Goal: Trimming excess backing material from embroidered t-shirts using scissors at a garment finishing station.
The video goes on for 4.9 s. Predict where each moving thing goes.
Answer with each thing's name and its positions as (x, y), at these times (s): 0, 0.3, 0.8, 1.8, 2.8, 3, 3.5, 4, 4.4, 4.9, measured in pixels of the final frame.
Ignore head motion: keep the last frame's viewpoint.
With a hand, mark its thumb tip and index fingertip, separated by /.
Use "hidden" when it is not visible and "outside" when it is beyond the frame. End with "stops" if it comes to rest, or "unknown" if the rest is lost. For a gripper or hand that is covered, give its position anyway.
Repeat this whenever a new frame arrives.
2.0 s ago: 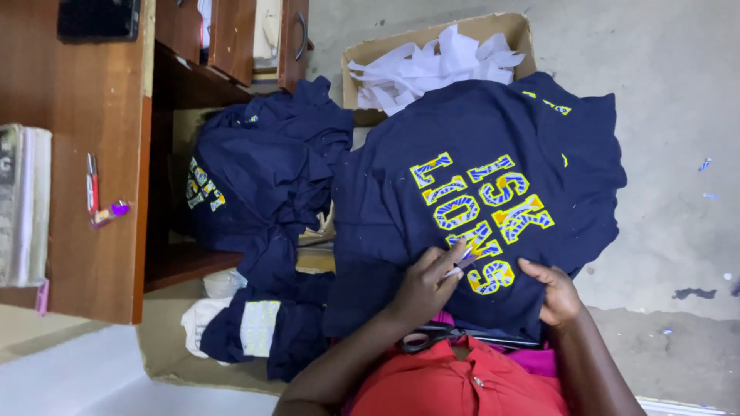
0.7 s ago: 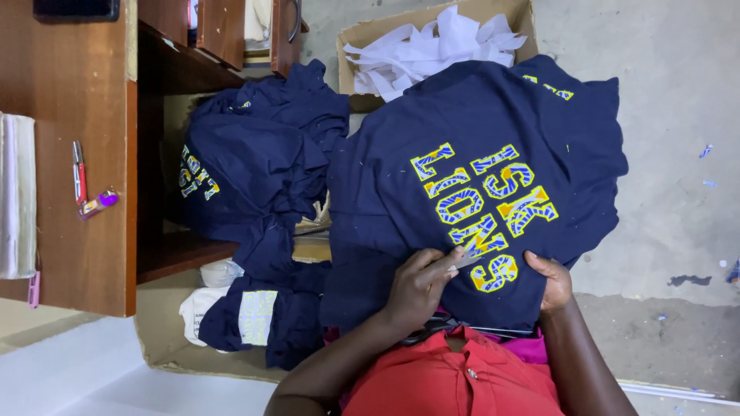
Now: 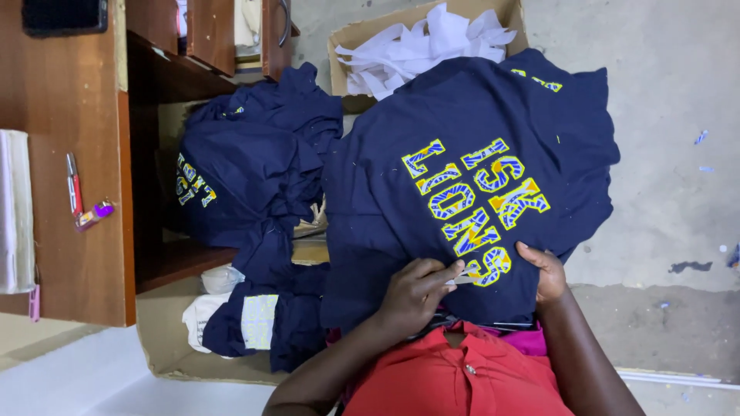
small metal thread snips: (462, 276) (467, 276) (476, 291) (468, 271) (467, 290) (457, 231) (463, 204) (470, 207) (473, 204) (477, 205)
left hand: (454, 283)/(461, 267) (455, 284)/(466, 271) (481, 307)/(495, 275) (453, 254)/(475, 236) (476, 294)/(501, 301) (463, 229)/(480, 225) (457, 220)/(458, 190) (464, 220)/(470, 195) (471, 218)/(478, 192) (475, 217)/(483, 192)
right hand: (517, 245)/(504, 233) (515, 245)/(507, 231) (498, 267)/(499, 239) (532, 252)/(512, 251) (488, 186)/(511, 177) (488, 202)/(485, 185) (503, 207)/(495, 189) stops

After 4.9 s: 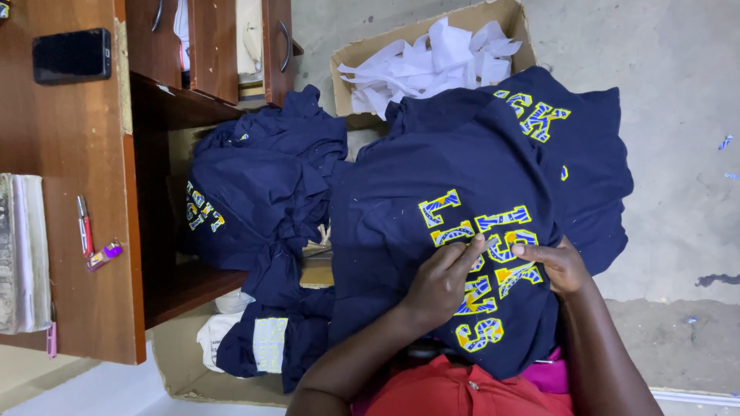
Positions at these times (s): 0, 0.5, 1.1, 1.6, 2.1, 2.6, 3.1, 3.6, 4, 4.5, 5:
small metal thread snips: (481, 246) (482, 245) (488, 250) (493, 252) (494, 251) (496, 237) (502, 221) stops
left hand: (480, 258)/(487, 233) (482, 258)/(488, 233) (485, 261)/(482, 239) (487, 266)/(485, 241) (487, 266)/(485, 243) (487, 248)/(489, 225) (489, 230)/(495, 213) (491, 231)/(497, 214) (489, 230)/(499, 218) stops
right hand: (513, 248)/(506, 229) (514, 249)/(508, 228) (515, 250)/(509, 230) (519, 253)/(510, 234) (521, 254)/(512, 237) (520, 253)/(516, 236) (520, 251)/(518, 238) (519, 251)/(517, 235) stops

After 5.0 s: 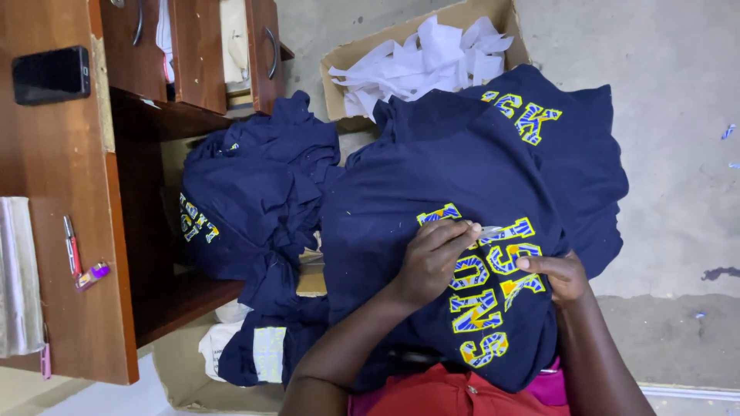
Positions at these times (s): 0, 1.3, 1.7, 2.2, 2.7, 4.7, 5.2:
navy embroidered ISK LIONS t-shirt: (439, 233) (442, 231) (442, 233) (441, 227) (456, 230) (432, 242) (445, 237)
small metal thread snips: (488, 233) (491, 232) (494, 232) (551, 320) (383, 144) (368, 205) (442, 298)
left hand: (472, 240)/(479, 229) (474, 239)/(485, 224) (476, 238)/(487, 225) (529, 318)/(546, 310) (401, 172)/(399, 154) (389, 219)/(395, 196) (455, 319)/(471, 308)
right hand: (509, 262)/(505, 242) (510, 264)/(507, 242) (513, 266)/(511, 237) (556, 223)/(543, 218) (553, 226)/(554, 209) (484, 230)/(478, 230) (512, 193)/(549, 212)

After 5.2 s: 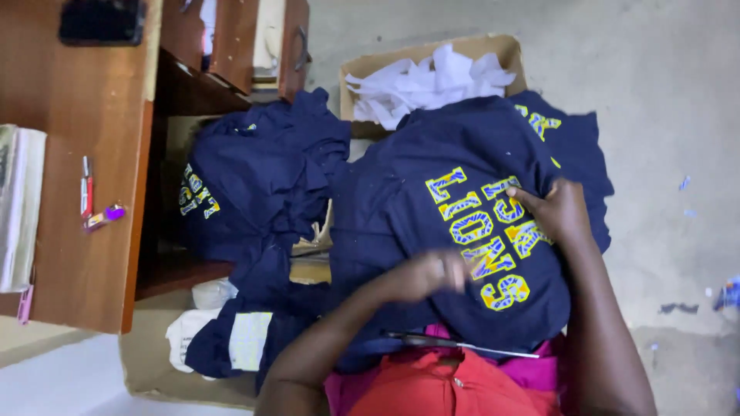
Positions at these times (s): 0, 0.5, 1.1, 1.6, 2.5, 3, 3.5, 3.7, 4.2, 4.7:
navy embroidered ISK LIONS t-shirt: (453, 225) (461, 229) (464, 230) (464, 223) stops
small metal thread snips: (453, 270) (412, 283) (437, 297) (443, 272) (468, 260) (471, 259) (475, 261) (470, 264) (475, 261) (476, 262)
left hand: (464, 288)/(479, 281) (446, 290)/(456, 279) (457, 297)/(462, 296) (453, 280)/(454, 270) (460, 271)/(462, 249) (463, 273)/(465, 247) stops
right hand: (516, 191)/(547, 211) (579, 230)/(590, 228) (554, 306)/(526, 292) (510, 276)/(501, 262) (518, 288)/(507, 266) stops

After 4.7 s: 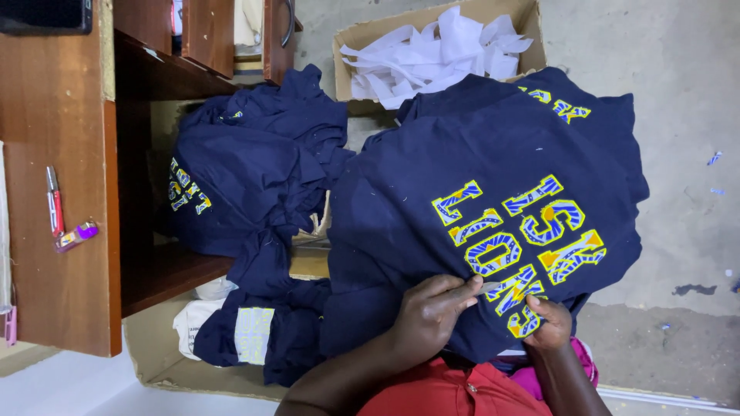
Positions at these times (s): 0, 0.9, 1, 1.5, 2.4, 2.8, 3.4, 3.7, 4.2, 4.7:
small metal thread snips: (488, 288) (479, 286) (482, 283) (486, 286) (486, 286) (485, 286) (484, 287) (477, 283) (493, 360) hidden
left hand: (473, 298)/(479, 277) (467, 292)/(477, 274) (474, 298)/(475, 275) (475, 297)/(476, 279) (473, 296)/(475, 280) (471, 297)/(474, 281) (469, 298)/(476, 281) (461, 290)/(465, 272) (508, 344)/(528, 331) (457, 227)/(473, 207)
right hand: (530, 296)/(521, 267) (532, 294)/(519, 263) (533, 294)/(519, 262) (531, 295)/(517, 265) (530, 293)/(515, 265) (530, 293)/(516, 265) (530, 293)/(518, 265) (532, 291)/(518, 267) (569, 299)/(535, 290) (546, 289)/(536, 281)

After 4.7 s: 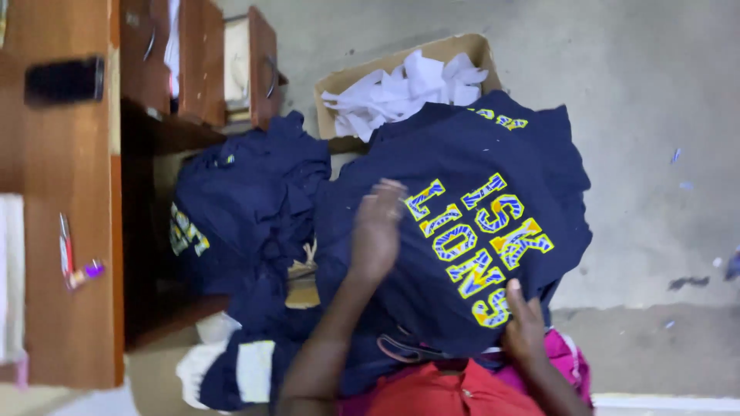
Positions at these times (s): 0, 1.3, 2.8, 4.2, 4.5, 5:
navy embroidered ISK LIONS t-shirt: (451, 231) (448, 234) (435, 235) (368, 280) (368, 311) (372, 318)
left hand: (413, 223)/(426, 205) (457, 352)/(473, 333) (474, 366)/(474, 347) (282, 277)/(302, 274) (279, 259)/(295, 250) (303, 235)/(315, 239)
right hand: (511, 277)/(505, 273) (541, 271)/(520, 269) (537, 258)/(522, 243) (409, 294)/(405, 289) (405, 308)/(409, 299) (427, 274)/(418, 233)

